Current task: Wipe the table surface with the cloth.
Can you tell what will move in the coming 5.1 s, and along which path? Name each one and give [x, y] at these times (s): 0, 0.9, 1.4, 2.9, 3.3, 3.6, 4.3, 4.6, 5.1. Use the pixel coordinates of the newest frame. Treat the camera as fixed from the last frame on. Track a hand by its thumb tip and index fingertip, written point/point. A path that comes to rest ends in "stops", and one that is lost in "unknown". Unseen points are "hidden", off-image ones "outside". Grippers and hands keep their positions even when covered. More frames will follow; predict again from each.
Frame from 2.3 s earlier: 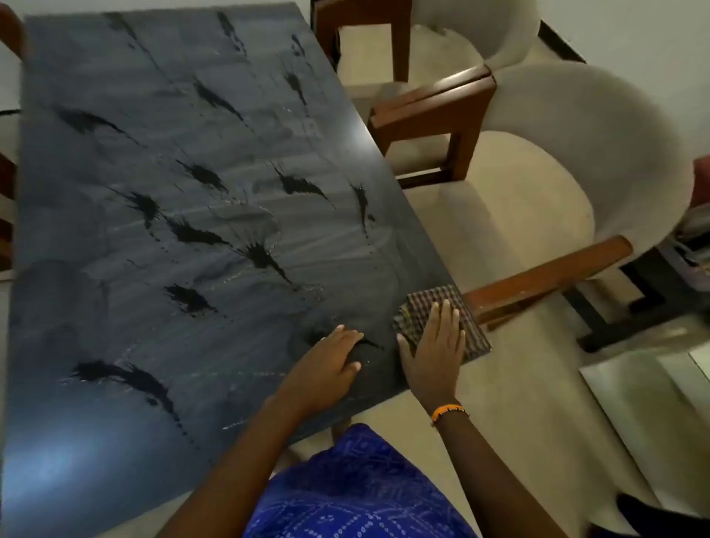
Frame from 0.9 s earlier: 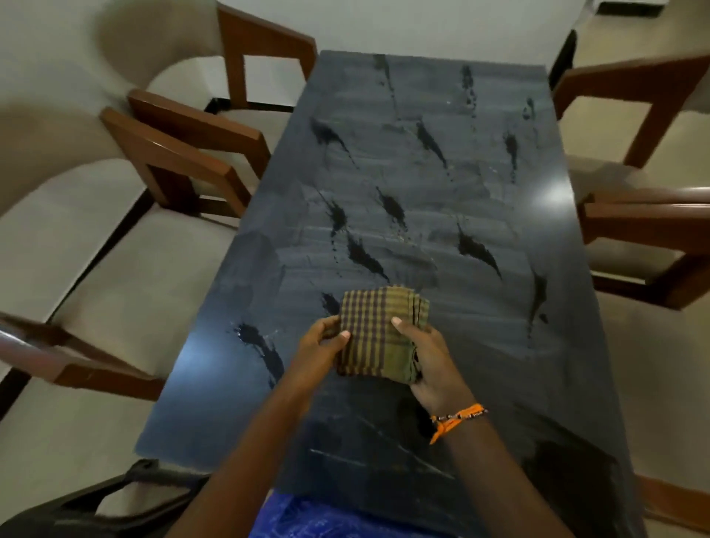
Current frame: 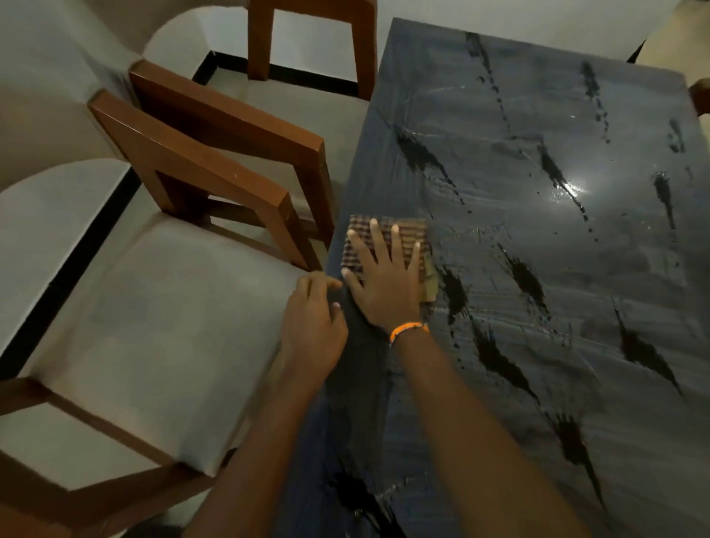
folded brown checkered cloth: [388, 255] [363, 223] [606, 284] [611, 340] outside [632, 355] [367, 238] [355, 317] [508, 331]
left hand: [334, 304]/[337, 284] [324, 282]/[315, 242] [449, 297]/[450, 262] [565, 362]/[579, 312] [581, 383]/[582, 333] [522, 368]/[521, 317] [300, 356]/[297, 312] [308, 363]/[295, 318] [331, 371]/[321, 323]
right hand: [345, 272]/[353, 232] [333, 239]/[329, 207] [575, 296]/[588, 266] [584, 353]/[581, 312] outside [590, 341]/[622, 311] [331, 256]/[331, 217] [318, 347]/[312, 303] [464, 319]/[496, 291]

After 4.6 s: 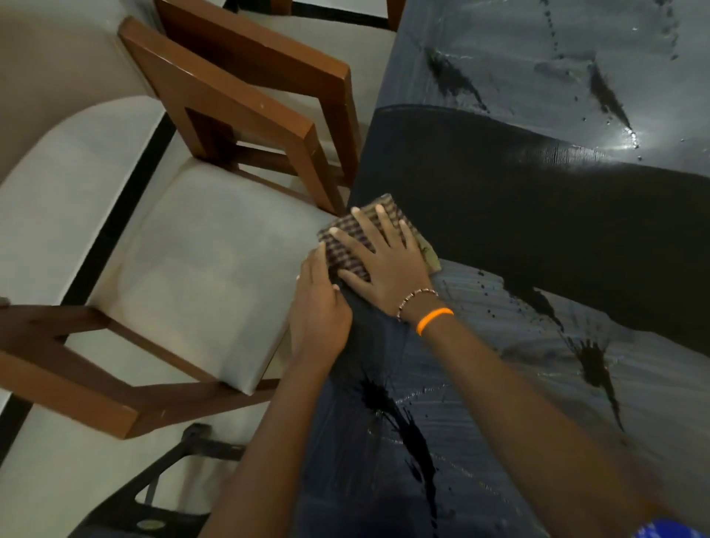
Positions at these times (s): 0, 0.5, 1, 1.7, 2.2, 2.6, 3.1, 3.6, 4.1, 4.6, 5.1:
folded brown checkered cloth: [378, 244] [535, 260] [431, 278] [679, 331] outside outside [695, 398] [378, 313] [365, 213] [330, 370] [601, 424]
left hand: [333, 283]/[320, 242] [354, 291]/[345, 247] [379, 308]/[384, 272] [556, 345]/[576, 319] [679, 404]/[699, 378] [706, 432]/[707, 409] [596, 410]/[624, 382] [325, 361]/[330, 313] [291, 372]/[295, 334] [277, 398]/[272, 358] [293, 416]/[284, 369]
right hand: [342, 271]/[337, 231] [489, 248]/[525, 220] [400, 293]/[402, 255] [638, 313]/[672, 279] outside outside [644, 383]/[675, 345] [336, 325]/[343, 281] [331, 229]/[330, 191] [294, 400]/[292, 348] [553, 408]/[596, 379]

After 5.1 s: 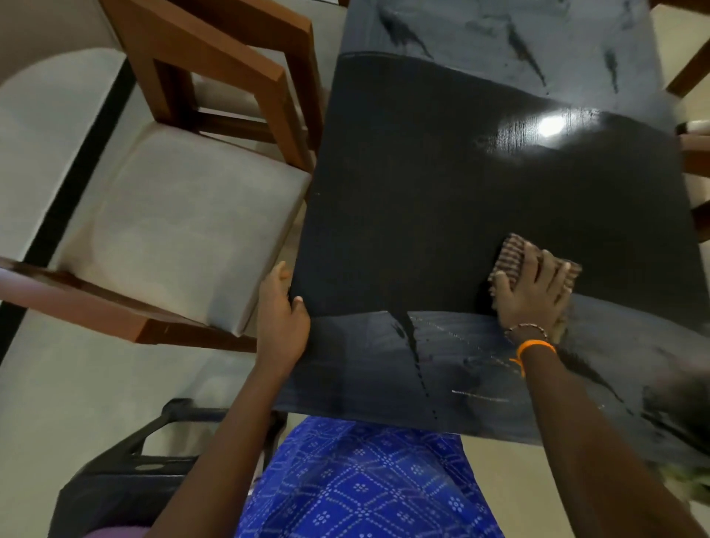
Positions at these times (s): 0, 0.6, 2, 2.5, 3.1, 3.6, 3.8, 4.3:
folded brown checkered cloth: [534, 281] [331, 307] [696, 329] [685, 243] outside [574, 378] [648, 404] [608, 418]
left hand: [296, 297]/[283, 261] [289, 327]/[277, 291] [613, 348]/[622, 310] [617, 351]/[613, 299] [618, 363]/[614, 316] [532, 386]/[535, 345] [557, 395]/[565, 355] [503, 415]/[507, 371]
right hand: [500, 276]/[528, 251] [304, 333]/[296, 292] [666, 325]/[680, 296] [658, 239]/[669, 214] [681, 427]/[688, 393] [543, 398]/[541, 355] [612, 414]/[621, 369] [565, 415]/[594, 381]

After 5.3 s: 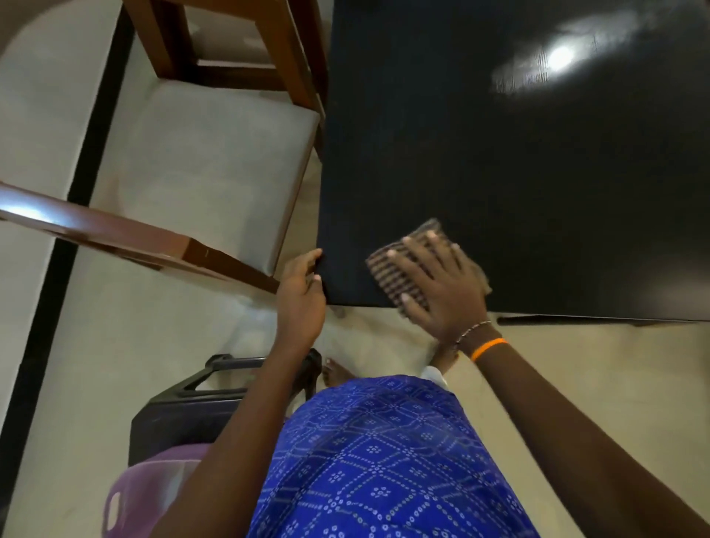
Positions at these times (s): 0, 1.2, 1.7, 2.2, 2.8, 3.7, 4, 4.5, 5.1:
folded brown checkered cloth: [425, 268] [474, 283] [684, 299] outside [554, 309] [388, 281] [492, 272] outside [584, 195]
left hand: [312, 277]/[318, 249] [427, 330]/[416, 310] [591, 339]/[561, 316] [591, 348]/[566, 331] [459, 331]/[451, 314] [340, 345]/[343, 329] [455, 331]/[471, 322] [636, 310]/[657, 306] [530, 300]/[552, 293]
right hand: [403, 296]/[394, 251] [464, 318]/[440, 288] [655, 326]/[649, 288] outside [539, 325]/[559, 298] [349, 303]/[347, 260] [454, 300]/[457, 255] [696, 270]/outside [545, 202]/[556, 162]

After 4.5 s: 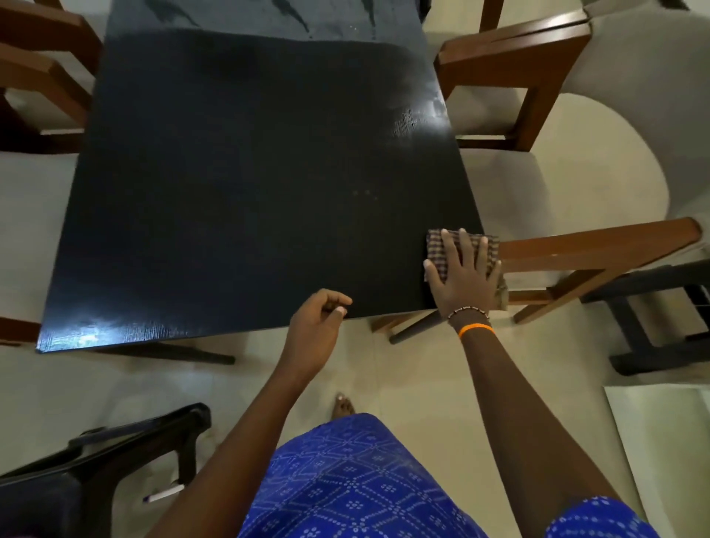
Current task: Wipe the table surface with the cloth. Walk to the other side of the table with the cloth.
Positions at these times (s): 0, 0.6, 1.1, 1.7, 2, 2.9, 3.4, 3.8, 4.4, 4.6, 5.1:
folded brown checkered cloth: [465, 266] [324, 212] [198, 307] [72, 317] [19, 331] outside outside outside outside outside outside
left hand: [340, 308]/[352, 301] [250, 315]/[261, 305] [134, 368]/[135, 357] [17, 402]/[36, 385] outside outside outside outside outside outside outside
right hand: [429, 264]/[446, 235] [287, 223]/[293, 187] [168, 349]/[146, 305] [52, 356]/[31, 337] outside outside outside outside outside outside outside

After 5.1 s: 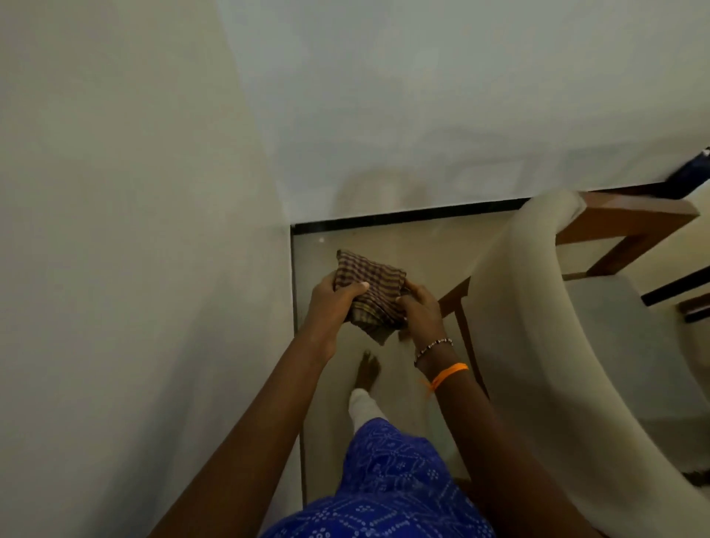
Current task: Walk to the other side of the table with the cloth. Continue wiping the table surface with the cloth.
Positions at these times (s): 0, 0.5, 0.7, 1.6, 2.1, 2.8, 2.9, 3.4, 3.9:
folded brown checkered cloth: [372, 293] [440, 119] [478, 90] outside outside outside outside outside outside
left hand: [365, 283]/[357, 270] [455, 101]/[454, 96] [496, 67]/[497, 85] outside outside outside outside outside outside
right hand: [400, 298]/[396, 278] [455, 108]/[435, 108] [497, 93]/[479, 78] outside outside outside outside outside outside

